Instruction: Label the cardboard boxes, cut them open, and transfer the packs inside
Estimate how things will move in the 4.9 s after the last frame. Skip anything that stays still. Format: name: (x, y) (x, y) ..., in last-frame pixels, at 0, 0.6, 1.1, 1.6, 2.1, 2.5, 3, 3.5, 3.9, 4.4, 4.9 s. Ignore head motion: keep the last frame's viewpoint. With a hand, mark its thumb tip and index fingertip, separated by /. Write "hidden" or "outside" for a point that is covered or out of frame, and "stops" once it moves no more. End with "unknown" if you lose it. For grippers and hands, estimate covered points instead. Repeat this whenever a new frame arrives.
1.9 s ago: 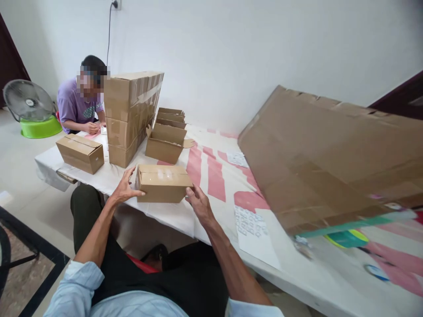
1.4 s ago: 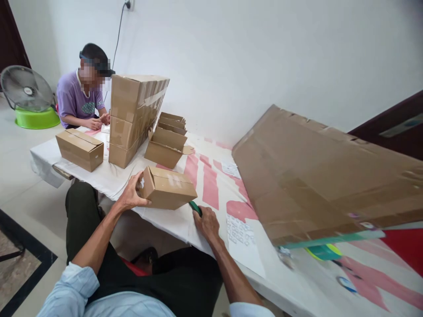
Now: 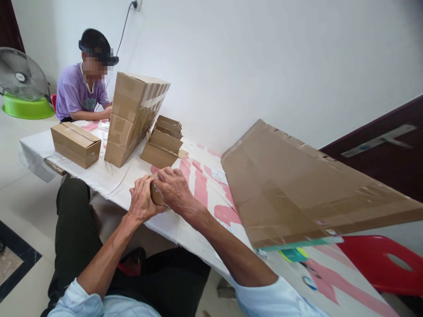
small taped cardboard box: (158, 193) (166, 188) (170, 182) (170, 179) (172, 180) (168, 180) (172, 189) (169, 189) (167, 188) (165, 189) (154, 190)
small white label sticker: hidden (175, 181) (275, 242) (248, 241) (242, 239) (239, 236) (236, 247) (237, 248) (238, 245) hidden hidden
left hand: (168, 208)/(157, 180) (164, 208)/(155, 179) (162, 196)/(152, 169) (161, 193)/(151, 164) (163, 191)/(156, 167) (161, 195)/(152, 167) (159, 205)/(154, 177) (160, 205)/(155, 181) (155, 204)/(152, 183) (151, 203)/(144, 186) (137, 198)/(130, 176)
right hand: (157, 186)/(155, 187) (178, 178)/(174, 183) (272, 241)/(271, 244) (249, 244)/(246, 244) (243, 243)/(240, 242) (244, 244)/(242, 243) (238, 248)/(235, 251) (239, 248)/(235, 249) (238, 247)/(235, 246) (232, 217)/(226, 216) (177, 190)/(175, 186)

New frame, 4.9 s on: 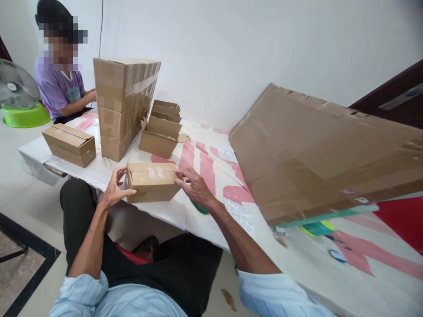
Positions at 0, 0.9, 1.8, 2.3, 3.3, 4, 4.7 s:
green utility knife: (200, 207) (166, 169) (159, 163) (191, 164) (196, 206) stops
left hand: (135, 191)/(126, 170) (136, 188)/(134, 167) (136, 188)/(136, 166) (135, 185)/(135, 164) (133, 162)/(135, 154) (135, 189)/(134, 155) (136, 190)/(134, 154)
right hand: (176, 178)/(174, 174) (165, 170)/(162, 172) (155, 163)/(159, 166) (184, 161)/(195, 162) (179, 175)/(175, 172) (159, 184)/(156, 185) (167, 182)/(163, 179)

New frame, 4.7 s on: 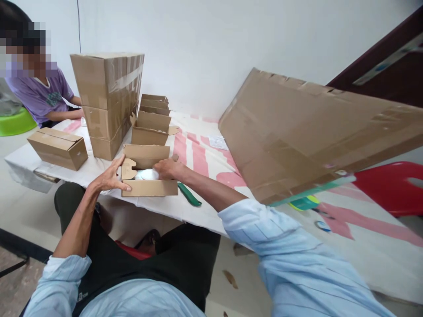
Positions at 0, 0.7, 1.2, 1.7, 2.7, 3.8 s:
small taped cardboard box: (149, 176) (155, 180) (175, 184) stops
pink and white soft pack: (147, 174) (161, 171) (185, 145) (169, 116) (163, 128) hidden
left hand: (131, 189)/(126, 152) (138, 190)/(133, 154) (169, 158)/(161, 126) (154, 114)/(154, 113) (150, 124)/(150, 127) unknown
right hand: (161, 178)/(157, 174) (167, 175)/(163, 166) (201, 137)/(197, 130) (188, 116)/(172, 119) (181, 127)/(166, 135) (185, 143)/(190, 119)

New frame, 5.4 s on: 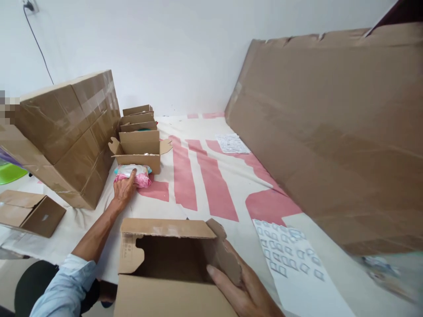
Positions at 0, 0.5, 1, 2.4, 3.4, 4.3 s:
small taped cardboard box: (175, 269) (176, 272) (178, 277) (128, 176) (133, 155) (132, 162)
green utility knife: (206, 237) (206, 237) (206, 237) (206, 237) (198, 237) (188, 220)
pink and white soft pack: (133, 176) (138, 159) (140, 154) (131, 153) hidden hidden
open small cardboard box: (138, 153) (140, 138) (140, 132) stops
left hand: (136, 185)/(134, 171) (140, 165)/(138, 154) (141, 164)/(139, 152) (135, 199)/(136, 190) (139, 168)/(135, 174) unknown

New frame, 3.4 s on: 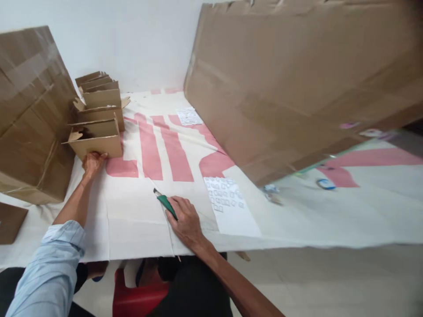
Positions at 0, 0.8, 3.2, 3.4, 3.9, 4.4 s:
small taped cardboard box: hidden hidden (35, 222) (38, 223) (81, 225) (103, 227)
green utility knife: (167, 204) (162, 197) (171, 209) (171, 210) (170, 211) (168, 224)

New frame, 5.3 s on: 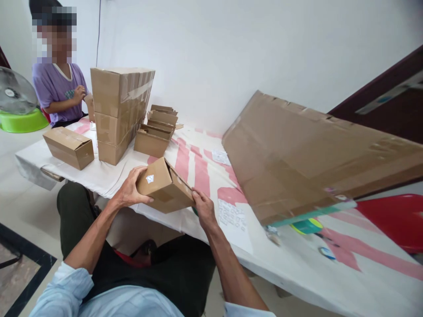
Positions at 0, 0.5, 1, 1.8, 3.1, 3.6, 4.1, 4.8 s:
small taped cardboard box: (165, 187) (168, 188) (171, 190) (174, 191) (176, 191) (169, 185) (153, 182) (154, 180)
small white label sticker: (150, 179) (165, 183) (169, 186) (171, 186) (172, 187) (204, 173) (274, 219) (239, 216)
left hand: (153, 202)/(150, 168) (166, 208)/(166, 170) (173, 211)/(171, 171) (172, 210)/(172, 171) (172, 210)/(172, 172) (157, 201)/(155, 168) (141, 193)/(136, 164) (147, 194)/(139, 162)

